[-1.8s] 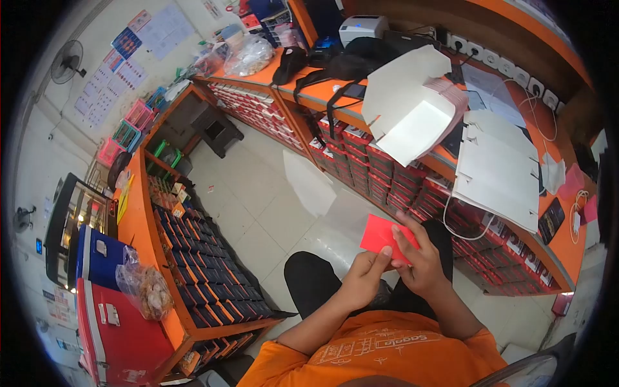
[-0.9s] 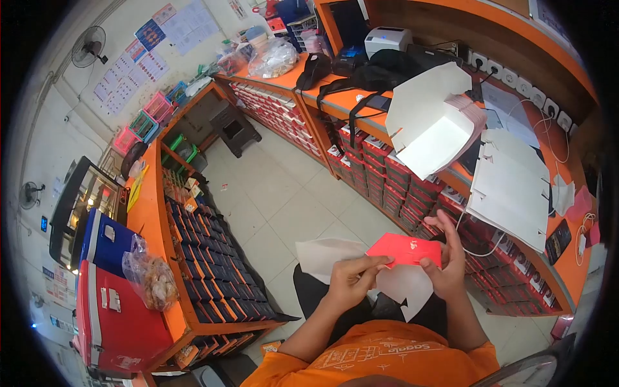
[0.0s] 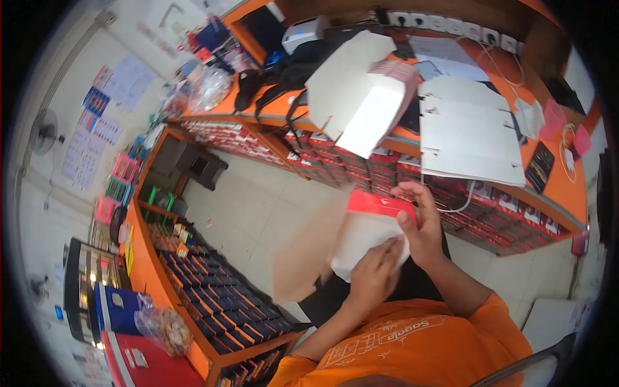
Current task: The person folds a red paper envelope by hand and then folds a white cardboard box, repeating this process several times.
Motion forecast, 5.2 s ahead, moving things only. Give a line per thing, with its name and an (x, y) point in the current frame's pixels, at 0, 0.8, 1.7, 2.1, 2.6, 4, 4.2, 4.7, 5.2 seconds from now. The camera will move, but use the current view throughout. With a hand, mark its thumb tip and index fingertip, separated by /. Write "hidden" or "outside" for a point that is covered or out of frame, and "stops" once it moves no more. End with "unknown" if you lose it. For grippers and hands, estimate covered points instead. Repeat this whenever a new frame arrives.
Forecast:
red and white cardboard food box: (353, 237) (359, 107) stops
red and white cardboard food box: (468, 131) (477, 127) (489, 145) (370, 155) (332, 243) (329, 249) (326, 240) (343, 256) (333, 260)
left hand: (394, 260)/(399, 238) (474, 177)/(474, 143) (453, 197)/(482, 178) (384, 286)/(398, 218) (342, 260)/(354, 251) (336, 254)/(352, 261) (328, 254)/(348, 249) (333, 254)/(335, 244) (326, 256)/(331, 252)
right hand: (395, 214)/(402, 182) (454, 228)/(452, 208) (484, 211)/(499, 182) (407, 256)/(397, 241) (378, 275)/(383, 238) (341, 274)/(340, 231) (346, 268)/(352, 219) (347, 264)/(356, 216) (349, 265)/(355, 226)

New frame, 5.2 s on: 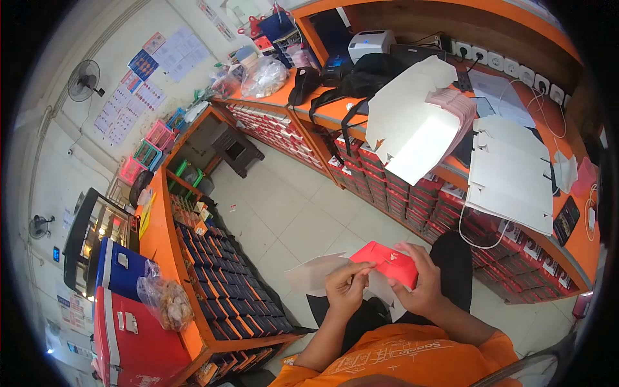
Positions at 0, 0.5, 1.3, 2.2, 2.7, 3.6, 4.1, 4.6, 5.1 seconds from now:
red and white cardboard food box: (366, 271) (368, 270) (372, 267) (422, 124) stops
red and white cardboard food box: (511, 172) (511, 172) (511, 172) (511, 172) (514, 170) (344, 226) (377, 239) (369, 251) (361, 274)
left hand: (366, 266)/(372, 262) (374, 269)/(379, 261) (392, 277)/(379, 252) (487, 142)/(485, 121) (516, 203)/(516, 186) (395, 278)/(399, 264) (373, 263)/(396, 270) (379, 271)/(398, 280) (334, 264)/(328, 244)
right hand: (389, 278)/(404, 241) (387, 276)/(400, 241) (401, 281)/(419, 241) (490, 264)/(481, 252) (489, 250)/(491, 241) (441, 305)/(434, 276) (391, 314)/(390, 273) (383, 286)/(395, 241) (386, 298)/(410, 237)

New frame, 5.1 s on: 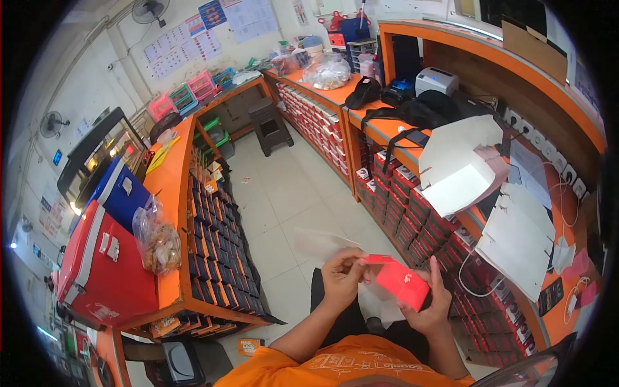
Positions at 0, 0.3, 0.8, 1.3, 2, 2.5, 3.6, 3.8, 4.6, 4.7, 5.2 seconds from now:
red and white cardboard food box: (377, 276) (388, 283) (401, 271) (453, 157) (462, 170) stops
red and white cardboard food box: (517, 237) (517, 237) (517, 237) (517, 237) (517, 237) (523, 237) (481, 194) (437, 198) (394, 247) (390, 250) (390, 266)
left hand: (360, 257)/(360, 238) (385, 278)/(398, 272) (423, 304)/(437, 282) (467, 187)/(471, 177) (505, 270)/(521, 250) (515, 256)/(512, 252) (474, 261)/(477, 252) (452, 269)/(456, 249) (402, 267)/(418, 276) (407, 268)/(422, 279) (386, 245)/(385, 227)
right hand: (395, 303)/(434, 254) (417, 290)/(456, 245) (446, 273)/(465, 249) (489, 283)/(493, 272) (481, 290)/(480, 291) (506, 291)/(501, 292) (469, 290)/(473, 275) (446, 300)/(458, 279) (405, 316)/(417, 278) (409, 307)/(423, 268) (419, 302)/(447, 260)

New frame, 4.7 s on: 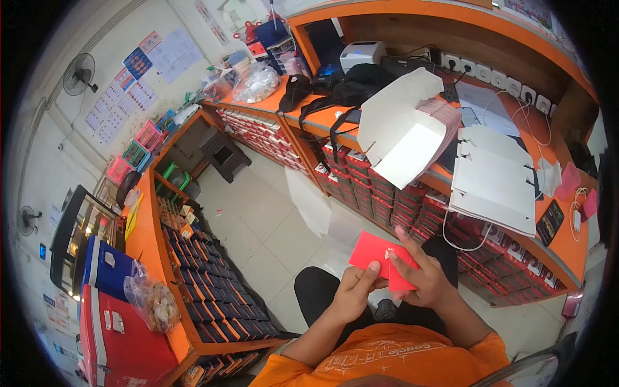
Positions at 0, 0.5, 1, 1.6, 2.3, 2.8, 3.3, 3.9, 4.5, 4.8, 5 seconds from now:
red and white cardboard food box: (356, 242) (361, 257) (370, 268) (381, 238) (406, 127) (407, 137) stops
red and white cardboard food box: (494, 178) (494, 178) (494, 178) (494, 178) (494, 178) (499, 182) (500, 173) (502, 204) (385, 254) (363, 275) (358, 274)
left hand: (371, 259)/(393, 264) (339, 245)/(334, 225) (361, 263)/(371, 259) (421, 265)/(430, 244) (465, 141)/(459, 124) (495, 209)/(498, 197) (494, 190)/(485, 183) (488, 255)/(505, 241) outside outside (186, 356)/(179, 350)
right hand: (386, 296)/(386, 254) (395, 289)/(411, 238) (400, 271)/(422, 231) (447, 226)/(461, 202) (461, 265)/(469, 239) (456, 262)/(455, 250) (483, 247)/(483, 230) (510, 238)/(510, 225) (436, 286)/(429, 259) (415, 280)/(404, 261) (408, 281)/(395, 266)

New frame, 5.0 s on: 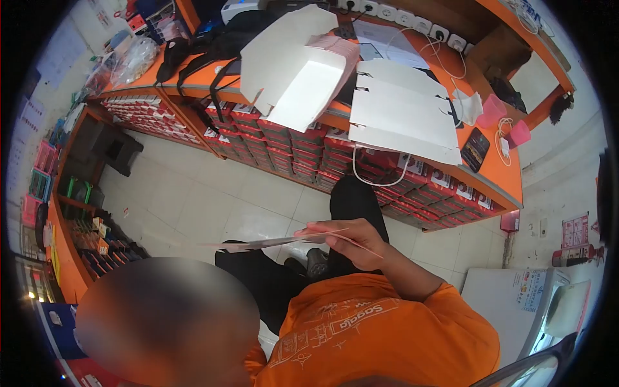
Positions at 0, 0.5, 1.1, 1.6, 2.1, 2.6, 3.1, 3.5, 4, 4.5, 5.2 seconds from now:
red and white cardboard food box: (271, 243) (275, 215) (242, 216) (264, 220) (268, 227) (282, 232) (277, 231) (284, 213) (294, 215) (299, 213) (278, 69)
left hand: outside (267, 345)/(256, 335) (265, 230)/(270, 218) (276, 227)/(296, 235) (285, 232)/(303, 237) (262, 225)/(262, 214) (282, 230)/(287, 220) (274, 217)/(274, 203) (287, 218)/(283, 214) (307, 213)/(302, 204) (309, 112)/(315, 92)
right hand: (330, 239)/(309, 225) (331, 225)/(322, 211) (320, 270)/(298, 251) (310, 263)/(289, 229) (303, 244)/(295, 208) (300, 237)/(308, 187) (306, 220)/(308, 177) (322, 219)/(325, 178) (328, 220)/(333, 181) (330, 218)/(337, 186) (381, 190)/(386, 153)

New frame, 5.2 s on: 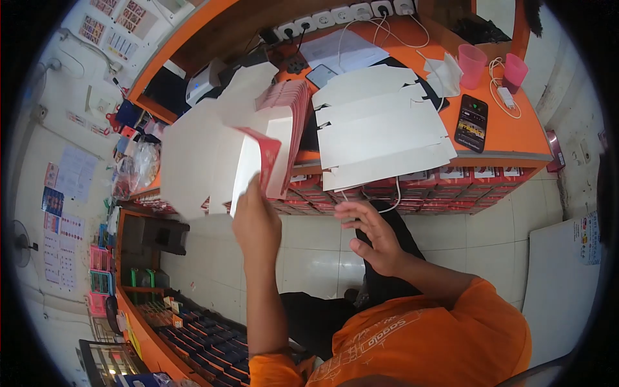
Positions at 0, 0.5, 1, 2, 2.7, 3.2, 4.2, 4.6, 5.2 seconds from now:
red and white cardboard food box: (232, 160) (257, 148) stops
red and white cardboard food box: (381, 126) (381, 126) (387, 124) (316, 165) (269, 254) (269, 295) (267, 270) (271, 271) (264, 283)
stack of flat white box blanks: (381, 129) (381, 129) (390, 126) (403, 127) (396, 127) stops
left hand: (263, 195)/(260, 174) (389, 171)/(382, 131) (378, 172)/(392, 150) (313, 238)/(312, 226) (263, 326)/(261, 290) (267, 312)/(260, 299) (259, 283)/(277, 278) (254, 286)/(265, 276) (234, 300)/(228, 290)
right hand: (348, 245)/(345, 204) (368, 238)/(361, 229) (391, 211)/(382, 193) (407, 164)/(387, 169) (316, 318)/(294, 322) (286, 307)/(261, 283) (267, 310)/(241, 286) (257, 299)/(238, 269) (246, 306)/(214, 271)

